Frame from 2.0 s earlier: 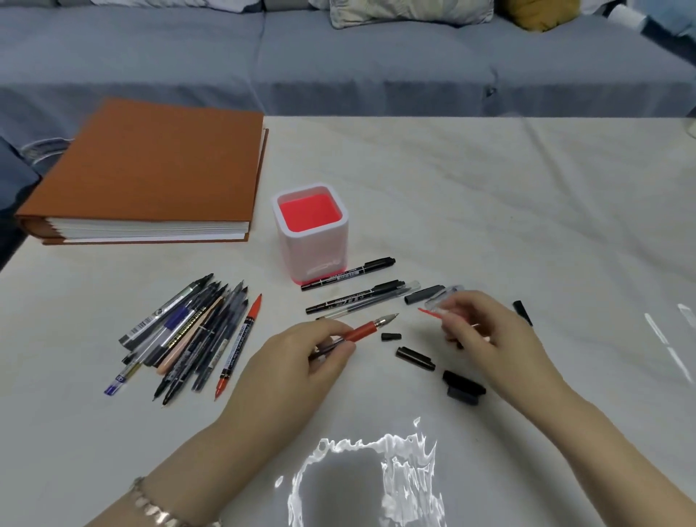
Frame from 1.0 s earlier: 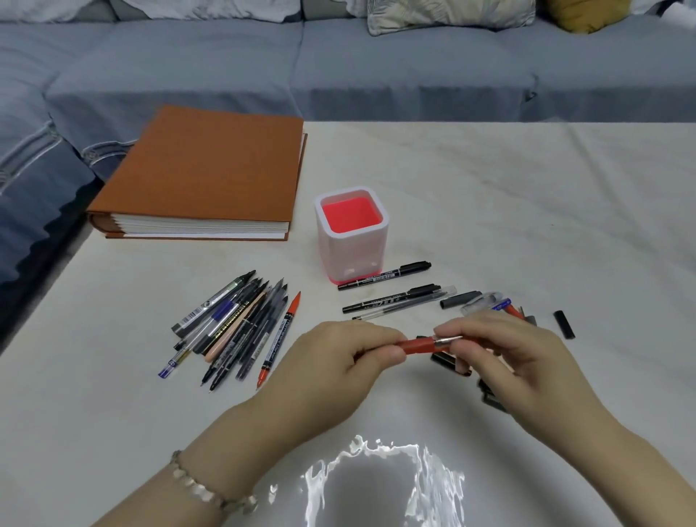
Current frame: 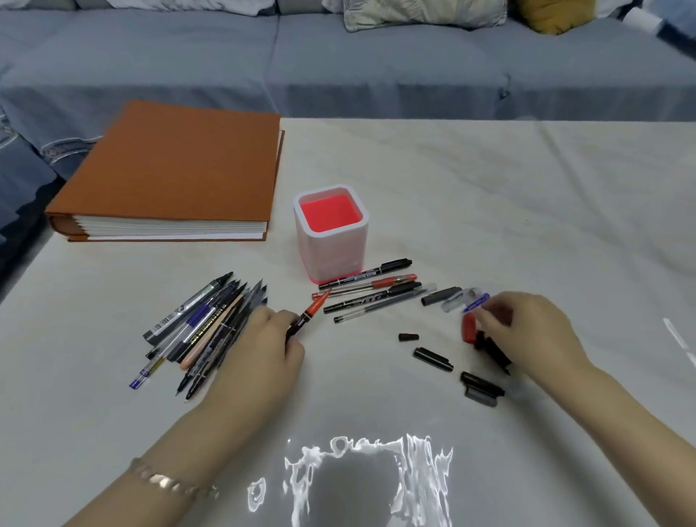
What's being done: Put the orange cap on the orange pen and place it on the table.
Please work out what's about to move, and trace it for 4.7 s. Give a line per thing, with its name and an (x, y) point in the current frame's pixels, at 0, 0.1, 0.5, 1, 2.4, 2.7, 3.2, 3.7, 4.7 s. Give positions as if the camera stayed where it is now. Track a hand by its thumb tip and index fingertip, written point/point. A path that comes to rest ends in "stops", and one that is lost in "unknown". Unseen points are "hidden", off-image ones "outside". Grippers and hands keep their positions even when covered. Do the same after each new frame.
orange twin-tip marker: (294, 328) (306, 327) (341, 332) (350, 348) (341, 336) (370, 323) (361, 329) (377, 349) (355, 378)
large orange cap: (469, 327) (468, 327) (455, 321) (434, 306) (346, 279) (317, 313) (313, 355) (320, 374) hidden
small orange cap: hidden (490, 305) hidden hidden hidden (495, 305) (468, 308) (441, 327) (397, 374)
left hand: (293, 329)/(299, 314) (303, 328)/(313, 314) (337, 334)/(364, 323) (369, 342)/(382, 345) (352, 288)/(360, 291) (352, 310)/(350, 314) (354, 340)/(374, 326) (368, 362)/(391, 352) (341, 382)/(348, 371)
right hand: (479, 309)/(476, 311) (476, 315)/(481, 315) (447, 317)/(455, 328) (427, 310)/(417, 298) (476, 294)/(466, 292) (492, 299)/(497, 304) (456, 307)/(447, 305) (430, 327)/(420, 327) (382, 376)/(368, 388)

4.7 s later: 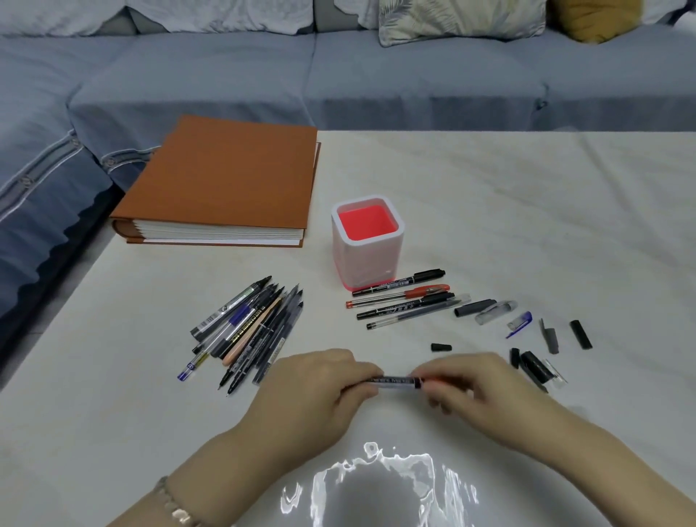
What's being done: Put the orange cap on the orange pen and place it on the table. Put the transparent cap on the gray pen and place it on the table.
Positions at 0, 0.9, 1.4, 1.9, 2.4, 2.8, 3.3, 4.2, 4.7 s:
orange twin-tip marker: (391, 382) (415, 297) stops
small orange cap: (432, 382) (458, 287) stops
gray gel pen: (280, 342) (310, 326) (374, 357) (382, 360) (387, 368) (398, 362) (413, 364) (415, 368) (419, 381)
frosted transparent cap: hidden hidden (522, 398) (522, 398) (519, 394) (510, 340) (479, 332) (486, 345) (489, 368)
left hand: (377, 386)/(383, 376) (306, 336)/(303, 334) (371, 346)/(385, 342) (382, 353)/(402, 355) (386, 361)/(408, 365) (397, 359)/(418, 360) (414, 362)/(439, 352) (418, 366)/(446, 370) (424, 385)/(453, 394)
right hand: (417, 383)/(403, 394) (494, 333)/(478, 319) (540, 367)/(540, 368) (539, 347)/(522, 342) (507, 375)/(518, 381) (502, 337)/(502, 343) (491, 318)/(488, 303) (488, 332)/(481, 314) (469, 369)/(464, 363)

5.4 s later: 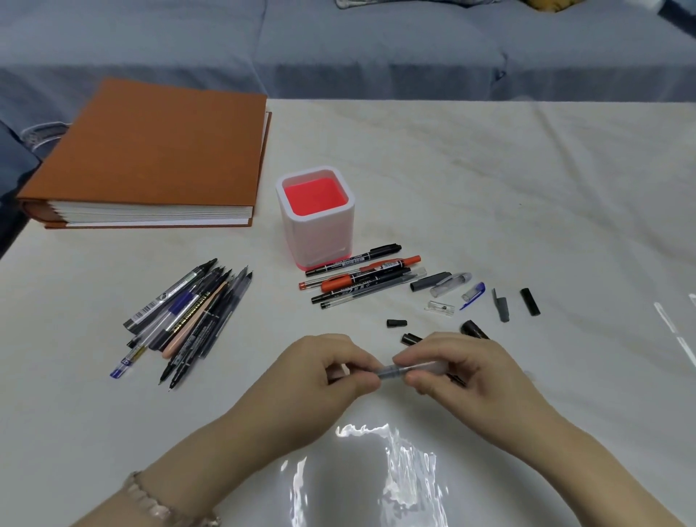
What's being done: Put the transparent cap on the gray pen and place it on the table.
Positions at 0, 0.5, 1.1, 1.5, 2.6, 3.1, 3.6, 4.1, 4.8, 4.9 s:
gray gel pen: (375, 374) (363, 271) (367, 331) (354, 327) (358, 262) stops
frosted transparent cap: (424, 369) (399, 267) (416, 339) (410, 316) (393, 253) stops
gray gel pen: (228, 313) (228, 313) (247, 307) (236, 305) (349, 334) (350, 338) (355, 332) (357, 327) (357, 275) (361, 275)
frosted transparent cap: hidden hidden hidden (515, 377) (507, 351) (427, 285) (398, 295) (383, 296) (391, 264) (397, 265)
black twin-tip marker: (199, 343) (199, 343) (199, 343) (199, 343) (199, 343) (199, 343) (199, 343) (199, 343) (225, 339) (235, 339)
small black cap: (456, 332) (456, 332) (447, 350) (449, 350) stops
left hand: (380, 370)/(394, 379) (221, 335)/(232, 319) (240, 313)/(236, 312) (231, 312)/(231, 318) (351, 334)/(363, 340) (358, 338)/(366, 344) (358, 338)/(364, 346) (349, 329)/(363, 347) (229, 331)/(228, 322) (236, 334)/(236, 329)
right hand: (404, 376)/(388, 356) (397, 269)/(387, 262) (429, 346)/(421, 341) (360, 322)/(358, 311) (498, 346)/(494, 348) (434, 279)/(440, 263) (403, 294)/(407, 274) (384, 306)/(396, 283) (395, 262)/(383, 252) (410, 272)/(400, 252)

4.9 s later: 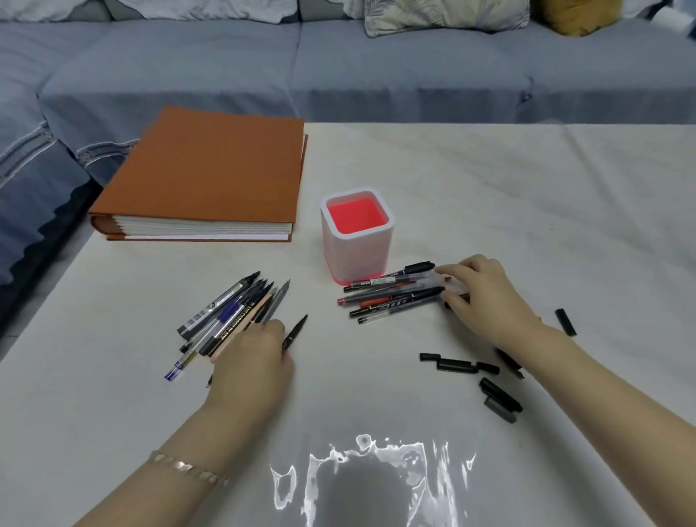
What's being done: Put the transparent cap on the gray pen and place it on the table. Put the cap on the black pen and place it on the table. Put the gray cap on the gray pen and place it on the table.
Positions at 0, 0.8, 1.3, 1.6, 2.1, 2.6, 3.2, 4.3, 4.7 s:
black twin-tip marker: (283, 348) (323, 321) (341, 316) (349, 320) (375, 324) (367, 335) (379, 356) (377, 391) (372, 275)
small black cap: (430, 356) (425, 343) (426, 343) (424, 341) (416, 354) hidden hidden hidden (340, 281)
black cap with clip: (457, 366) (457, 366) (457, 366) (457, 366) (457, 366) (457, 366) (460, 322) (410, 395) (410, 269)
left hand: (279, 343)/(279, 338) (311, 295)/(319, 286) (325, 296)/(326, 281) (330, 299)/(330, 288) (376, 309)/(375, 304) (363, 332)/(381, 334) (376, 360)/(382, 355) (395, 386)/(392, 392) (256, 335)/(257, 332)
right hand: (444, 289)/(434, 270) (416, 346)/(415, 347) (407, 347)/(411, 335) (406, 344)/(411, 331) (417, 345)/(404, 374) (500, 353)/(497, 337) (458, 318)/(444, 319) (394, 403)/(369, 385) (411, 273)/(401, 266)

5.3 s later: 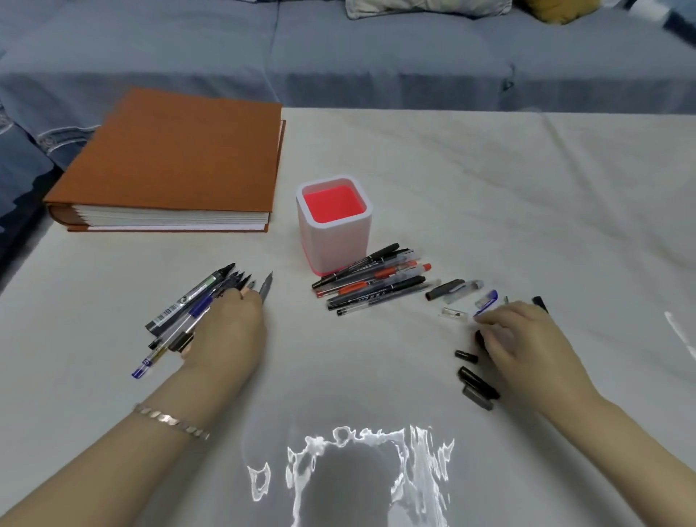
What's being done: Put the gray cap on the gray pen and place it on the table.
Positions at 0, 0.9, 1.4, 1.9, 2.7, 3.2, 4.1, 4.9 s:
gray twin-tip marker: (259, 299) (327, 305) (304, 303) (316, 317) (323, 330) (337, 338) (372, 364) (314, 311)
gray cap with clip: (482, 315) (415, 320) (393, 343) (393, 343) (401, 348) (441, 331) (412, 361) (284, 260)
left hand: (244, 315)/(244, 310) (331, 291)/(336, 282) (304, 290)/(303, 285) (325, 305)/(325, 298) (340, 315)/(335, 316) (332, 341)/(357, 345) (380, 363)/(384, 367) (302, 258)/(312, 267)
right hand: (488, 330)/(476, 322) (410, 326)/(398, 313) (379, 353)/(378, 334) (386, 353)/(377, 335) (392, 357)/(383, 337) (424, 331)/(432, 318) (417, 365)/(398, 339) (481, 282)/(465, 272)

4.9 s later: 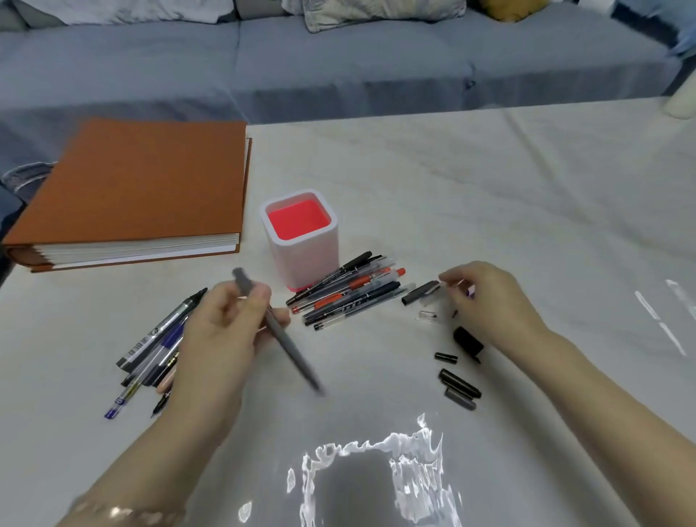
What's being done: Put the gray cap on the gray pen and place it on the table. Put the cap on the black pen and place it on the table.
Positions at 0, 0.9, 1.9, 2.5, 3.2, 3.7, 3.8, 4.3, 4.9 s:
gray twin-tip marker: (278, 331) (335, 316) (329, 360) (350, 373) (337, 286) stops
gray cap with clip: (244, 283) hidden (270, 395) (287, 338) (300, 297) (306, 299) stops
gray marker cap: (460, 399) (453, 380) (415, 323) (405, 360) (377, 275) (380, 267) stops
black twin-tip marker: (188, 366) (188, 366) (188, 366) (188, 366) (192, 356) (243, 355) (270, 353) (318, 343) (314, 361)
black cap with clip: (460, 384) (460, 384) (460, 384) (460, 384) (460, 384) (460, 384) (460, 384) (460, 384) (447, 368)
peach-colored pen: (185, 351) (185, 351) (185, 351) (185, 351) (185, 351) (190, 354) (196, 357) (206, 357) (206, 357)
left hand: (264, 279)/(274, 287) (318, 329)/(340, 337) (311, 385)/(335, 345) (337, 381)/(341, 357) (196, 361)/(200, 346) (244, 353)/(247, 357) (273, 355)/(280, 355) (309, 353)/(324, 339) (311, 370)/(322, 354)
right hand: (452, 281)/(437, 273) (444, 369)/(440, 365) (415, 320)/(396, 317) (399, 366)/(378, 359) (377, 276)/(364, 272) (438, 341)/(422, 327) (472, 335)/(461, 323) (497, 309)/(484, 299) (435, 361)/(441, 355)

